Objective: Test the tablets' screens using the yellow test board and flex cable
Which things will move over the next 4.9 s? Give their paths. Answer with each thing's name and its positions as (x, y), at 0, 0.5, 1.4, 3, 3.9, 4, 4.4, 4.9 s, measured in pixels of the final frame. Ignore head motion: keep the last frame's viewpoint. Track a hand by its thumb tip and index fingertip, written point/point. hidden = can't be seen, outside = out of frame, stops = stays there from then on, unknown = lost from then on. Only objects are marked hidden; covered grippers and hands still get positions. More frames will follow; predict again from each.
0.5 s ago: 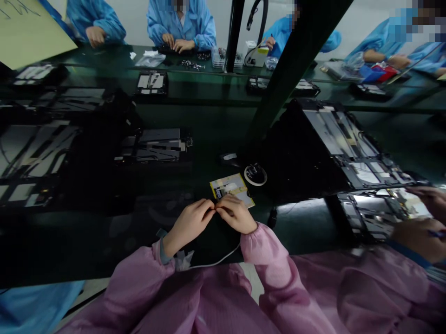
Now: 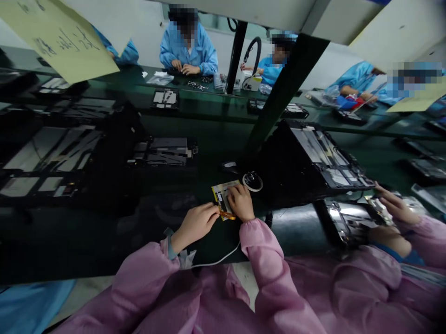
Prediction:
black tablet: (164, 218) (165, 220) (165, 206) (172, 200) stops
orange flex cable: (225, 214) (219, 207) stops
left hand: (217, 214)/(219, 217) (145, 221)/(141, 205) (113, 199)/(130, 200) (129, 200)/(130, 194) (113, 197)/(134, 194) (117, 197)/(132, 196) (118, 198)/(128, 198) (119, 198)/(126, 198)
right hand: (230, 193)/(227, 189) (241, 201)/(236, 190) (178, 223)/(187, 199) (260, 248)/(261, 246) (150, 217)/(140, 207) (164, 222)/(154, 214) (202, 227)/(198, 216) (185, 242)/(180, 230)

